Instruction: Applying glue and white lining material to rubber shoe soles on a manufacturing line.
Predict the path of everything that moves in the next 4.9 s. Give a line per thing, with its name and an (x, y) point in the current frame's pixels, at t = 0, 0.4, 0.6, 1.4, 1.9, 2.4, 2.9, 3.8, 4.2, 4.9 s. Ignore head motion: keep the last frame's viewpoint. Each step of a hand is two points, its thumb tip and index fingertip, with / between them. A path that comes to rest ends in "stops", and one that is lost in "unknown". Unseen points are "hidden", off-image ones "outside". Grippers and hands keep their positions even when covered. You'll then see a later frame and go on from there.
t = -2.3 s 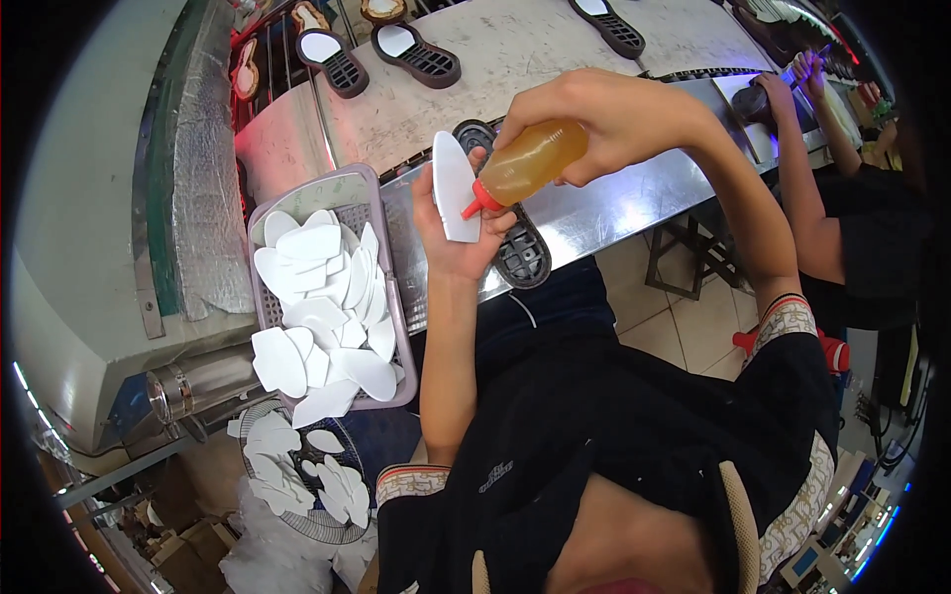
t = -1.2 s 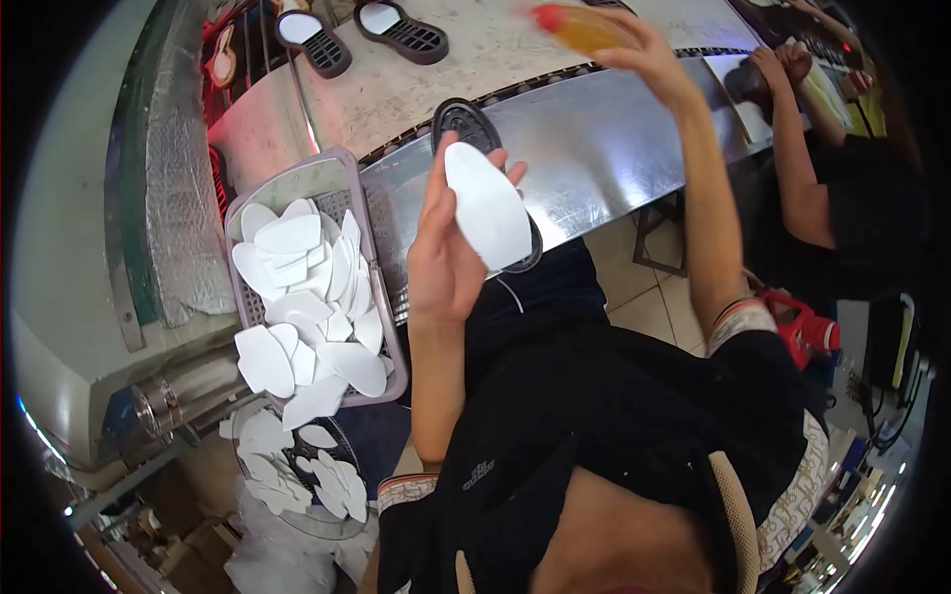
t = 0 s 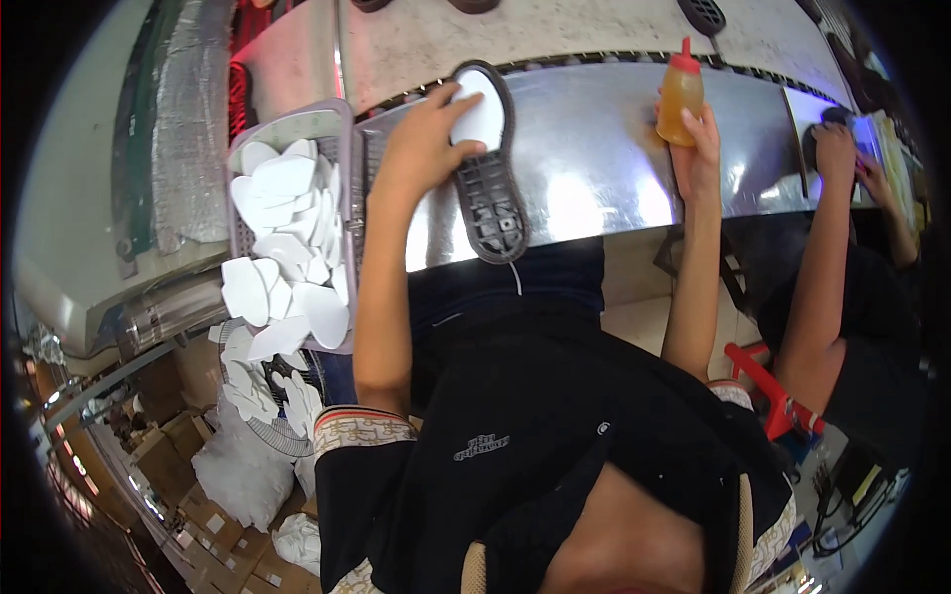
glue squeeze bottle with red cap: (681, 101) (682, 103) (687, 105) (719, 140) (723, 156) (691, 135) (661, 111) (616, 91) stops
black rubber sole: (487, 166) (470, 86) (320, 9) (278, 43) (296, 39) stops
white lining piece: (478, 111) (455, 13) outside (275, 11) (290, 18) stops
left hand: (472, 151)/(467, 103) (501, 60)/(466, 20) outside (304, 33)/(290, 19) outside outside (609, 88)/(608, 41) (594, 78)/(585, 47) (591, 76)/(580, 45) (565, 117)/(544, 66)
right hand: (674, 111)/(667, 89) (690, 117)/(681, 92) (700, 120)/(688, 93) (733, 157)/(715, 130) (730, 169)/(711, 144) (695, 143)/(687, 113) (639, 112)/(663, 88) (582, 114)/(631, 83) (580, 116)/(622, 85) (586, 115)/(629, 82)

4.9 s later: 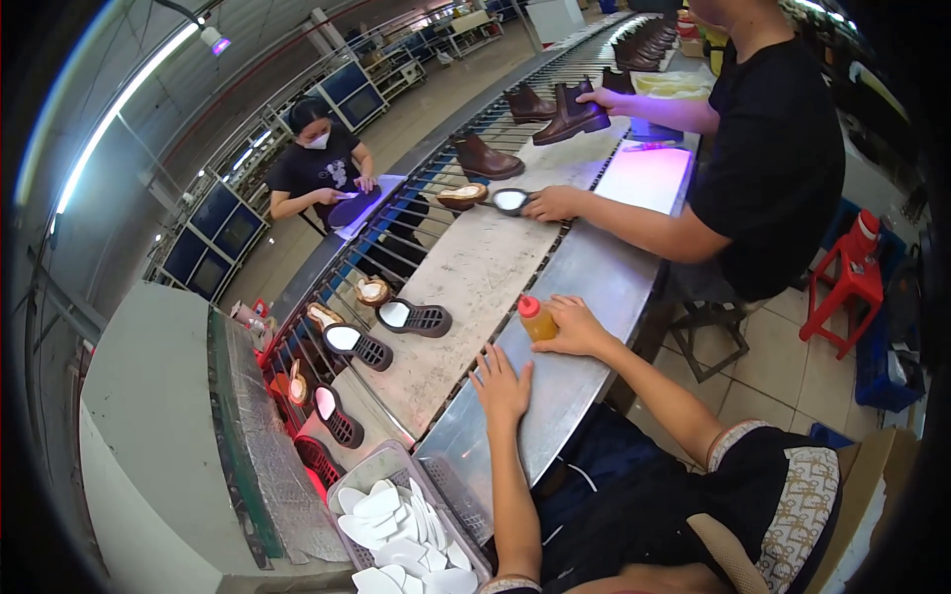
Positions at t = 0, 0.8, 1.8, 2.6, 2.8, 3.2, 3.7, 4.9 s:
glue squeeze bottle with red cap: (538, 319) (489, 370) (457, 361) (459, 361) (458, 362) (462, 366) stops
left hand: (531, 363)/(495, 346) (489, 372)/(455, 349) (478, 357)/(457, 348) (481, 357)/(457, 347) (481, 357)/(456, 348) (484, 363)/(460, 353) (491, 363)/(467, 349) (491, 365)/(468, 354)
right hand: (538, 350)/(541, 307) (498, 389)/(487, 356) (579, 387)/(578, 346) (630, 377)/(607, 370) (629, 376)/(607, 371) (577, 342)/(583, 338) (512, 282)/(509, 273) (516, 276)/(516, 274)

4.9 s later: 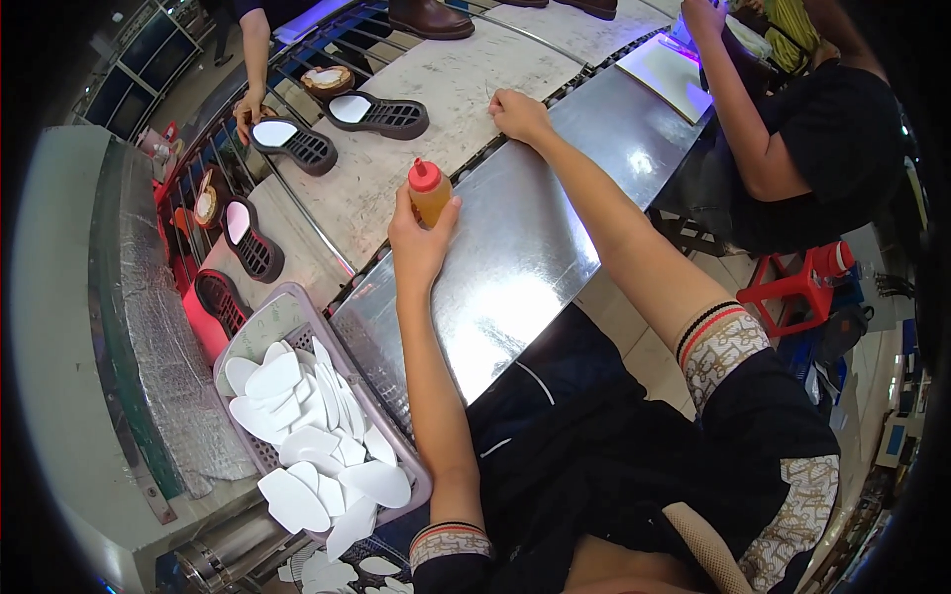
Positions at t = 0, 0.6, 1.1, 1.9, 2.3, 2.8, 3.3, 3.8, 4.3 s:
glue squeeze bottle with red cap: (429, 196) (424, 197) (436, 199) (452, 207) stops
black rubber sole: (221, 300) (221, 300) (221, 300) (221, 300) (221, 300) (246, 303) (229, 319) (450, 291) (450, 291)
left hand: (455, 201)/(424, 182) (454, 202)/(422, 184) (462, 207)/(428, 183) (465, 391)/(456, 372) (303, 305)/(276, 300) (260, 292)/(227, 311) (227, 303)/(233, 333) (440, 356)/(413, 351) (286, 392)/(246, 392)
right hand: (497, 111)/(495, 109) (498, 111)/(494, 109) (494, 108)/(497, 109) (499, 104)/(508, 105) (488, 112)/(493, 104) (498, 112)/(504, 112) (471, 118)/(482, 126) (484, 112)/(492, 116) (523, 148)/(523, 162)

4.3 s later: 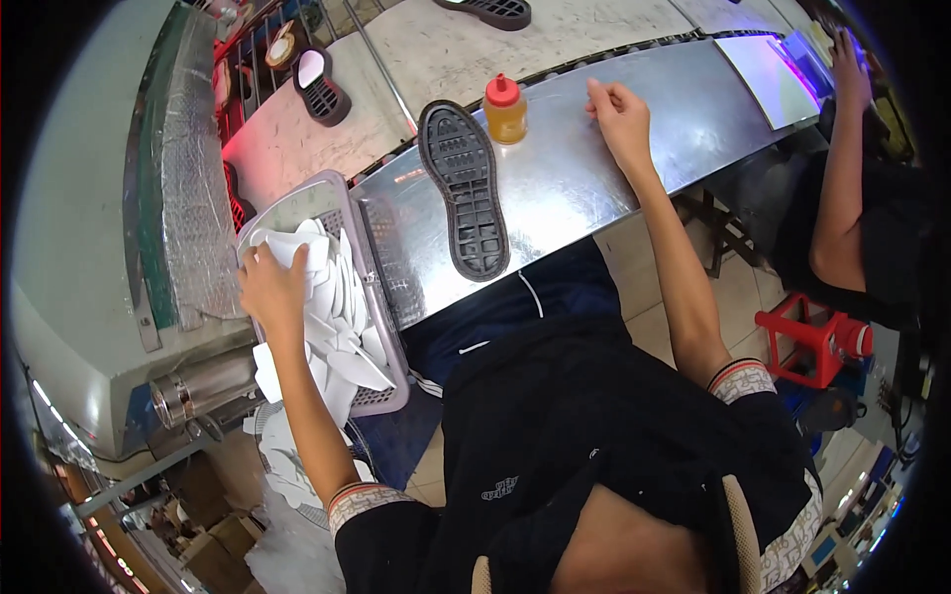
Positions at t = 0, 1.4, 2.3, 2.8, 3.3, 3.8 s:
glue squeeze bottle with red cap: (505, 111) (533, 139) (634, 62) (610, 84) stops
white lining piece: hidden (446, 154) (405, 216) (455, 150) stops
left hand: (295, 249)/(259, 242) (415, 156)/(437, 125) (373, 230)/(359, 167) (474, 136)/(430, 127) (466, 166)/(441, 151) (460, 180)/(443, 137)
right hand: (592, 86)/(590, 99) (578, 163)/(527, 111) (605, 73)/(613, 51) (583, 98)/(607, 77) stops

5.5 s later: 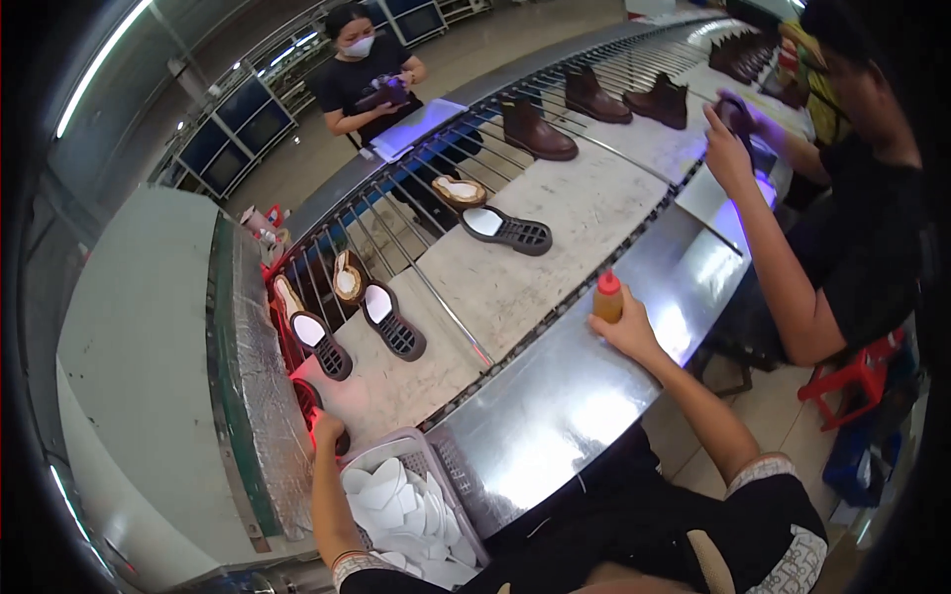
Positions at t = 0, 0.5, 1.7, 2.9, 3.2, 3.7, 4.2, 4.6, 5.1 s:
glue squeeze bottle with red cap: (608, 298) (587, 312) (611, 293) (619, 285) (620, 283) (616, 282) (588, 411) (555, 408) (646, 270)
black rubber sole: (316, 414) (336, 384) (558, 425) stops
white lining piece: hidden hidden (336, 495) (489, 409) (536, 377) (533, 388) (537, 452) (563, 458) (551, 451)
left hand: (336, 416)/(320, 415) (336, 385)/(338, 382) (369, 509)/(342, 498) (706, 425)/(688, 356) (533, 365)/(518, 360) (524, 385)/(510, 367) (497, 442)/(523, 408) (514, 445)/(548, 412) (528, 433)/(518, 391)
right hand: (593, 320)/(608, 294) (576, 331)/(591, 304) (596, 313)/(609, 285) (606, 295)/(622, 260) (608, 295)/(630, 263) (613, 305)/(618, 272) (623, 384)/(572, 406) (569, 390)/(550, 395) (627, 284)/(640, 255)

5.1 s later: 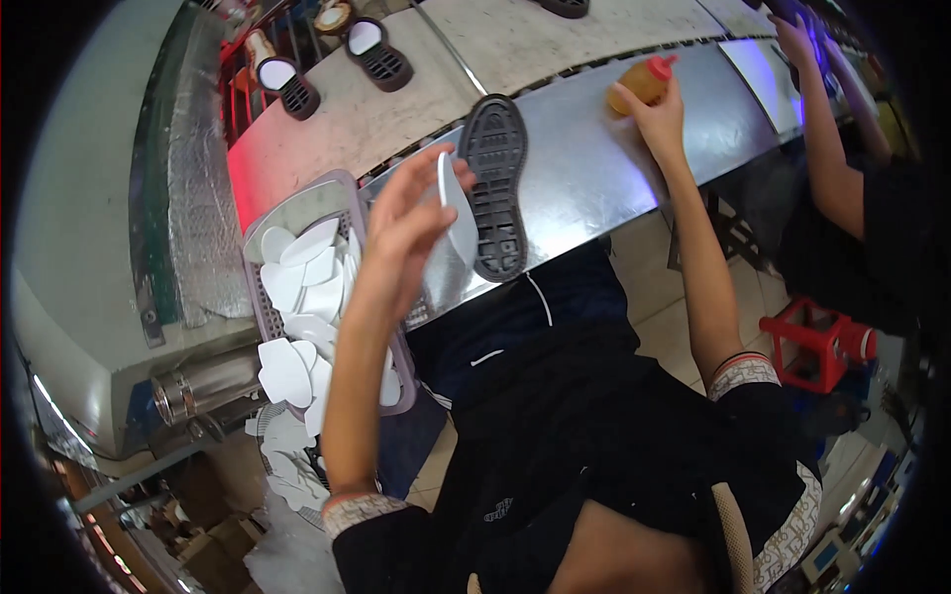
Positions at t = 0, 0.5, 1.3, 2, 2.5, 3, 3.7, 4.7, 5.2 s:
glue squeeze bottle with red cap: (640, 85) (625, 82) (626, 84) (626, 82) (628, 90) (629, 90) (581, 75) (594, 100) (649, 131)
black rubber sole: (495, 187) (495, 187) (495, 187) (488, 186) (468, 165) (236, 205) (250, 168) stops
white lining piece: (456, 211) (507, 135) (491, 137) (489, 131) (476, 104) (229, 170) (242, 145) stops
left hand: (432, 181)/(440, 141) (511, 126)/(470, 112) (478, 164)/(495, 116) (491, 180)/(498, 134) (489, 168)/(481, 121) (258, 186)/(245, 162) (452, 10)/outside (472, 62)/(485, 56) (477, 60)/(492, 55)
right hand: (614, 88)/(638, 70) (602, 92)/(624, 77) (602, 94)/(622, 79) (606, 90)/(624, 78) (609, 94)/(628, 85) (613, 95)/(636, 84) (565, 98)/(593, 75) (564, 110)/(585, 83) (639, 122)/(657, 106)

